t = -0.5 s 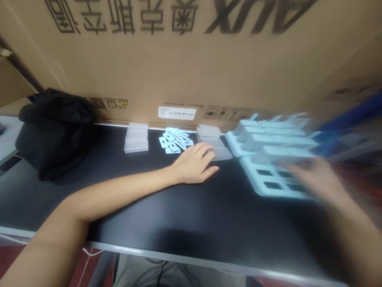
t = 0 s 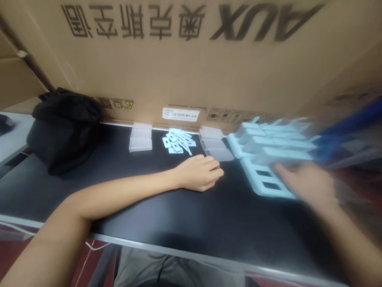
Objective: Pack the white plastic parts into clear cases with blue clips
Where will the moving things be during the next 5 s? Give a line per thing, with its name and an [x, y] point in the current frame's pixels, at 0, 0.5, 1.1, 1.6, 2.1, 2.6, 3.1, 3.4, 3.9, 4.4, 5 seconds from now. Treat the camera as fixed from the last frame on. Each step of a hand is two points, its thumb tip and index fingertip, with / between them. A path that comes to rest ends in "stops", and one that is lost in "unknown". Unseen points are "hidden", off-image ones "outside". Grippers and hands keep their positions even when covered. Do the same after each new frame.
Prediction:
clear plastic mold case: hidden [337, 155] [207, 166] [211, 157] [192, 136] [213, 130] [219, 141] [216, 140] stops
light blue plastic stick: hidden outside [188, 158] [178, 141] hidden hidden hidden hidden hidden hidden hidden
light blue slotted lid: hidden [363, 152] [198, 163] [203, 153] [185, 136] hidden hidden hidden hidden hidden hidden
left hand: [216, 177]/[214, 174] [188, 168]/[187, 169] [186, 149]/[184, 151] [172, 142]/[180, 143] [174, 152]/[181, 152] [180, 155]/[181, 154] [183, 159]/[184, 159] [183, 159]/[184, 159] [183, 160]/[183, 160] [187, 162]/[185, 162] [185, 164]/[183, 165]

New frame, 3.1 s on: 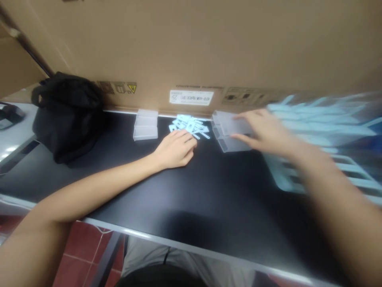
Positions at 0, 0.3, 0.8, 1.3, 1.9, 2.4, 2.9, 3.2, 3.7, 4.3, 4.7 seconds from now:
clear plastic mold case: hidden hidden hidden [304, 143] [304, 143] [307, 145] [286, 144] [273, 143] [224, 156] [219, 158] [222, 150]
light blue plastic stick: hidden hidden hidden hidden hidden hidden hidden [257, 126] [205, 142] [185, 131] hidden
light blue slotted lid: hidden hidden hidden hidden hidden hidden hidden [269, 132] [217, 152] [212, 154] [215, 146]
left hand: [191, 147]/[192, 148] [191, 148]/[192, 148] [191, 148]/[191, 149] [195, 151]/[193, 151] [193, 153]/[191, 154] [201, 170]/[198, 167] [201, 168]/[202, 169] [205, 156]/[204, 134] [195, 135]/[195, 138] [188, 139]/[189, 128] [193, 154]/[193, 155]
right hand: [231, 134]/[230, 120] [233, 134]/[226, 125] [281, 107]/[292, 94] [275, 145]/[295, 151] [275, 147]/[309, 171] [273, 147]/[290, 166] unknown

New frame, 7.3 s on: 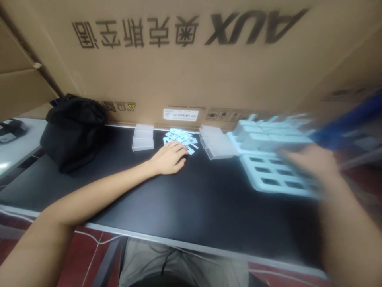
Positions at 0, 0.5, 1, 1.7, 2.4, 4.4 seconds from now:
clear plastic mold case: [295, 147] [311, 142] [273, 135] [195, 128] [164, 127] [145, 126]
right hand: [281, 144]/[300, 147] [287, 139]/[334, 142] [258, 131]/[265, 123] [188, 135]/[196, 124] [166, 132]/[166, 122] unknown

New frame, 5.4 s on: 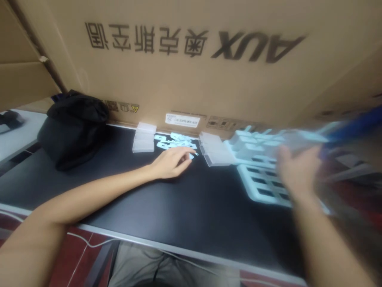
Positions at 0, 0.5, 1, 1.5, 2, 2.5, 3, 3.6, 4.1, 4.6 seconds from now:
clear plastic mold case: [294, 143] [205, 171] [200, 173] [199, 174] [202, 175] [197, 177] [172, 146] [146, 132] stops
light blue plastic stick: [328, 129] [191, 156] [174, 138] hidden hidden hidden hidden hidden hidden hidden
light blue slotted lid: [313, 137] [196, 164] [191, 167] [191, 167] [174, 140] hidden hidden hidden hidden hidden
left hand: [189, 161]/[193, 155] [197, 144]/[187, 147] [176, 134]/[177, 134] [198, 180]/[201, 164] [180, 148]/[173, 140] [192, 170]/[200, 152] [165, 142]/[163, 138] [138, 127]/[135, 126] [136, 127]/[134, 127] [132, 123]/[131, 125]
right hand: [272, 147]/[293, 141] [198, 177]/[202, 161] [197, 180]/[199, 166] [197, 182]/[197, 169] [203, 184]/[202, 172] [197, 186]/[196, 170] [208, 169]/[207, 156] [208, 169]/[204, 161] [235, 156]/[233, 149] unknown

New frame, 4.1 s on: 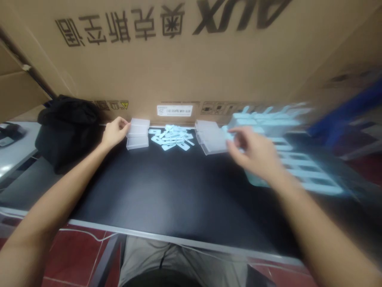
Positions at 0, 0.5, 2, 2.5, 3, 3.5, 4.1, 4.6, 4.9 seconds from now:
clear plastic mold case: hidden hidden [245, 137] [199, 164] [201, 164] [199, 167] [192, 176] [191, 178] [191, 179]
light blue plastic stick: hidden hidden [241, 114] [183, 155] [182, 151] [170, 141] hidden hidden hidden
light blue slotted lid: hidden hidden [243, 124] [189, 159] [191, 159] [188, 164] [181, 174] [179, 176] [178, 177]
left hand: [129, 125]/[127, 126] [123, 122]/[123, 124] [167, 160]/[171, 151] [175, 162]/[182, 160] [168, 153]/[177, 146] [168, 153]/[175, 141] [180, 186]/[189, 165] [177, 190]/[187, 166] [177, 191]/[187, 167]

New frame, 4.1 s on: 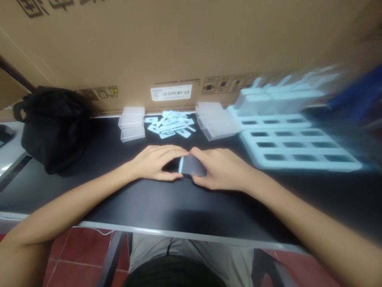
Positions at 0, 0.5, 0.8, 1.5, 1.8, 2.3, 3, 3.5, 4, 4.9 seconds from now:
clear plastic mold case: [193, 166] [192, 169] [191, 169] [193, 168] [196, 166] [195, 173] [194, 173] [193, 173] [192, 172] [133, 126]
light blue slotted lid: [181, 165] [178, 168] [177, 169] [177, 168] [183, 148] [181, 143] [179, 140] [178, 142] hidden hidden
left hand: [181, 178]/[189, 154] [178, 183]/[186, 156] [178, 184]/[187, 157] [178, 186]/[190, 156] [171, 132]/[180, 130] [177, 150]/[180, 147] [172, 143]/[172, 142] [175, 147]/[173, 147] [183, 190]/[189, 173] [126, 138]/[125, 131]
right hand: [195, 174]/[195, 165] [192, 178]/[192, 167] [192, 179]/[191, 168] [189, 180]/[191, 166] [194, 181]/[194, 169] [196, 183]/[198, 174] [197, 184]/[198, 174] [196, 183]/[193, 172] [194, 182]/[188, 167] [192, 175]/[186, 163]

